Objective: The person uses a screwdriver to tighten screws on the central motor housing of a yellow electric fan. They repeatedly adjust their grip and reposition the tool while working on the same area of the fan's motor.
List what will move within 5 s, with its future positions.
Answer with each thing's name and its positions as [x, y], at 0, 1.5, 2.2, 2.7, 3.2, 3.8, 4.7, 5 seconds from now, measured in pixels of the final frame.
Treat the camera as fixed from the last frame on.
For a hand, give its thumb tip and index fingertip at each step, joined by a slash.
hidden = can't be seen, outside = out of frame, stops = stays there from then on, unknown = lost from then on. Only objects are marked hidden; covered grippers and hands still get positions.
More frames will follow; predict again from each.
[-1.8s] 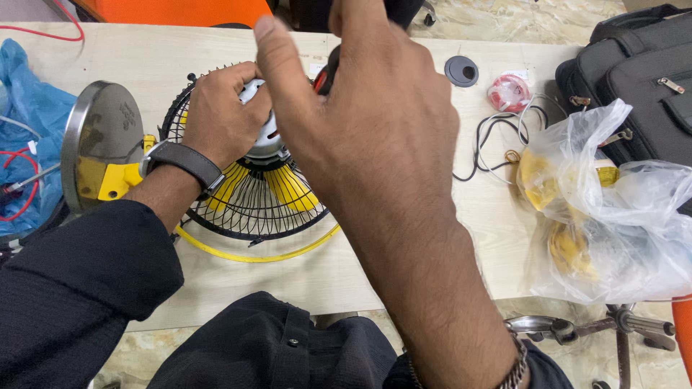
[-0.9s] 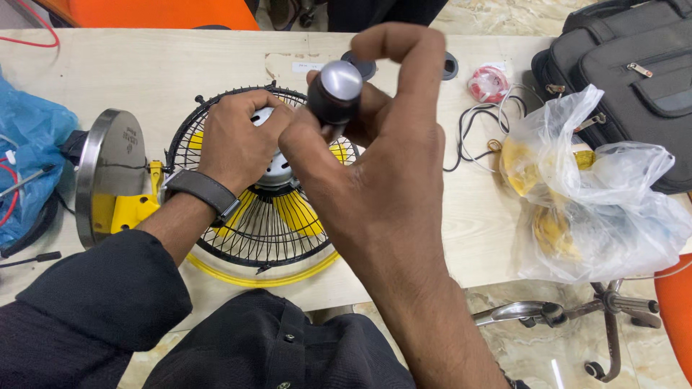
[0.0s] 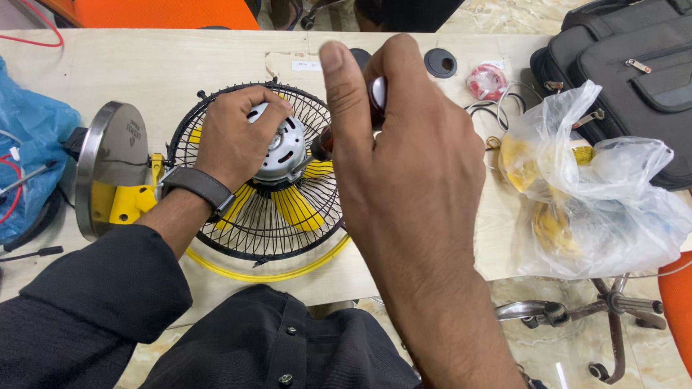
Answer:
black and red screwdriver: [341, 132] [361, 125] [352, 137] [324, 110] [299, 106] [293, 104] [290, 92] [307, 95]
yellow electric fan with black cage: [263, 176] [259, 175] [257, 174] [265, 157] stops
left hand: [282, 103]/[289, 113] [266, 191]/[253, 99] [273, 185]/[242, 112] [293, 156]/[246, 99] [269, 162]/[251, 149] [267, 160]/[255, 153] [259, 154]/[260, 152] [253, 155]/[257, 147]
right hand: [337, 73]/[367, 105] [348, 122]/[373, 91] [346, 82]/[382, 96] [322, 108]/[351, 80] [285, 103]/[308, 73] [274, 94]/[297, 64] [261, 88]/[288, 35] [280, 87]/[308, 47]

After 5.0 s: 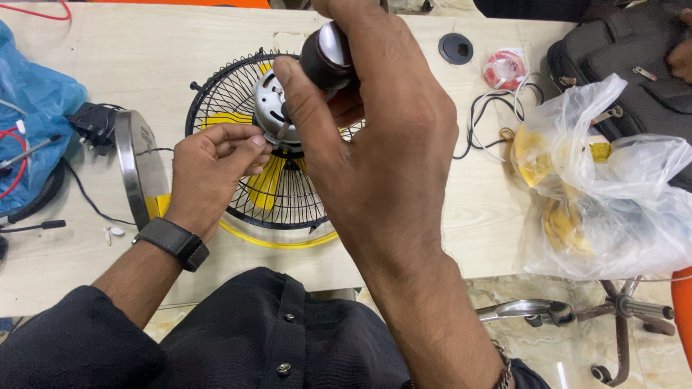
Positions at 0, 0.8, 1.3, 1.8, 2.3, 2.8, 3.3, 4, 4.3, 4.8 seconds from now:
black and red screwdriver: [316, 78] [310, 87] [278, 55] [213, 113] [283, 72] [331, 69] [319, 69] [298, 36] [283, 47] [261, 28]
yellow electric fan with black cage: [276, 145] [275, 148] [279, 152] [285, 156] [286, 155] [279, 147] [273, 145] [268, 150] [266, 147] [268, 156]
left hand: [259, 142]/[263, 133] [258, 142]/[261, 142] [258, 145]/[263, 148] [254, 144]/[259, 141] [273, 153]/[279, 136] [259, 149]/[252, 135] [260, 150]/[251, 140] [260, 149]/[250, 143] [261, 143]/[251, 138] [218, 112]/[226, 98]
right hand: [287, 68]/[318, 22] [267, 81]/[299, 24] [235, 46]/[297, 67] [250, 143]/[249, 87] [255, 83]/[262, 84] [313, 50]/[370, 2] [285, 70]/[337, 12] [267, 24]/[273, 10] [251, 11]/[262, 38] [236, 5]/outside

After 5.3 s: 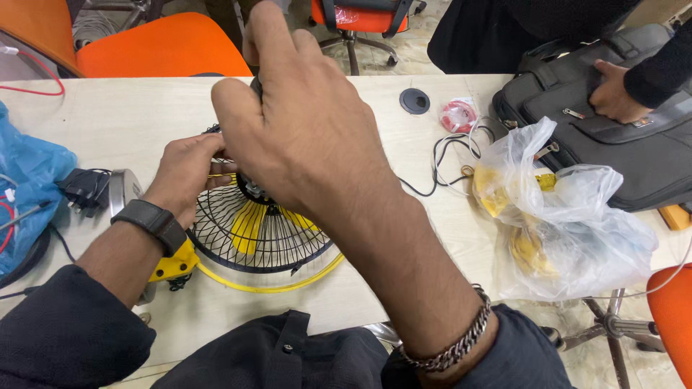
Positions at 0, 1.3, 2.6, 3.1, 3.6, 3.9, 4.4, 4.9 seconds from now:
black and red screwdriver: [256, 89] [253, 88] hidden [121, 99] hidden hidden hidden [200, 61]
yellow electric fan with black cage: [259, 194] [265, 208] [264, 216] stops
left hand: [223, 138]/[239, 147] [235, 165]/[248, 158] [237, 173]/[247, 173] [233, 164]/[239, 153] [230, 170]/[230, 168] [237, 150]/[223, 160] [242, 163]/[239, 161] [246, 141]/[223, 127]
right hand: [230, 70]/[257, 40] [236, 60]/[244, 43] [190, 72]/[204, 41] [90, 100]/[141, 76] [179, 77]/[169, 14] [151, 59]/[186, 7] [216, 77]/[202, 10] [178, 70]/[204, 17]

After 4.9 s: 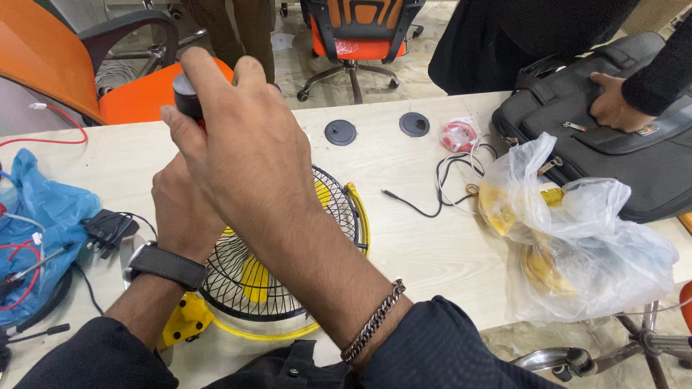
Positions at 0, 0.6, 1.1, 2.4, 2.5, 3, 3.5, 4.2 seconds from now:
black and red screwdriver: [192, 106] [221, 121] [210, 96] [209, 130] [209, 130] [202, 120] [206, 115] [236, 117]
left hand: [244, 171]/[222, 159] [248, 184]/[239, 179] [240, 185]/[242, 177] [243, 191]/[231, 178] [242, 202]/[243, 194] [233, 180]/[220, 183] [238, 189]/[231, 183] [244, 192]/[246, 185]
right hand: [172, 116]/[194, 67] [177, 96]/[216, 64] [201, 98]/[187, 27] [187, 133]/[221, 109] [194, 140]/[220, 113] [200, 133]/[221, 90] [205, 130]/[222, 86] [206, 107]/[246, 59]

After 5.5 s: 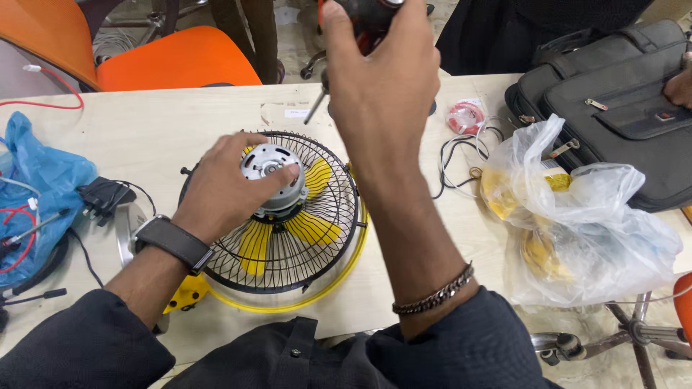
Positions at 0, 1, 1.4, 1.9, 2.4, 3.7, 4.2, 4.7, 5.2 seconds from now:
black and red screwdriver: [351, 43] [303, 99] [286, 96] [256, 102] [203, 95] [173, 90] [199, 116] [234, 102] [264, 115]
yellow electric fan with black cage: [268, 214] [234, 217] [233, 217] [233, 226] [237, 233] [233, 235] [234, 239] [230, 234] [235, 228]
left hand: [295, 174]/[262, 143] [257, 222]/[232, 159] [261, 220]/[234, 157] [258, 199]/[236, 164] [265, 182]/[247, 152] [272, 185]/[247, 165] [269, 193]/[251, 180] [273, 201]/[242, 168] [258, 199]/[228, 158]
right hand: [331, 2]/[367, 13] [284, 74]/[306, 79] [261, 79]/[280, 68] [216, 94]/[243, 50] [145, 75]/[173, 92] [120, 69]/[177, 83] [195, 149]/[226, 98] [226, 121]/[241, 62] [242, 124]/[246, 87]

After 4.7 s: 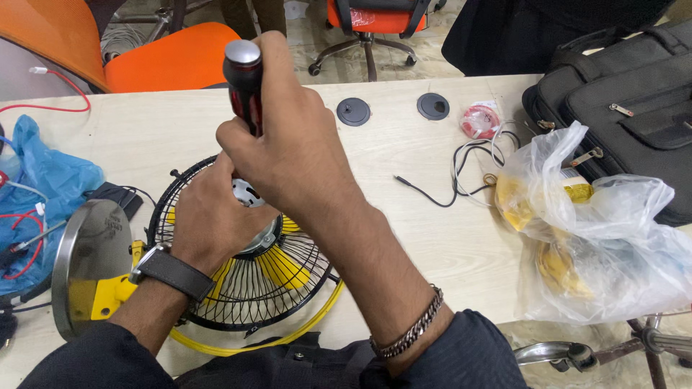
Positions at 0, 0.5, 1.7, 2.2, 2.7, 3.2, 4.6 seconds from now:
black and red screwdriver: [249, 110] [279, 123] [232, 120] [225, 103] [236, 101] [234, 103] [261, 105]
left hand: [284, 207]/[254, 174] [269, 205]/[241, 164] [280, 216]/[253, 173] [274, 239]/[225, 186] [278, 241]/[229, 189] [218, 192]/[230, 195] [222, 206]/[232, 199]
right hand: [240, 129]/[257, 70] [257, 133]/[262, 95] [227, 122]/[224, 76] [189, 93]/[231, 81] [209, 92]/[242, 78] [192, 90]/[237, 92] [235, 89]/[272, 41]

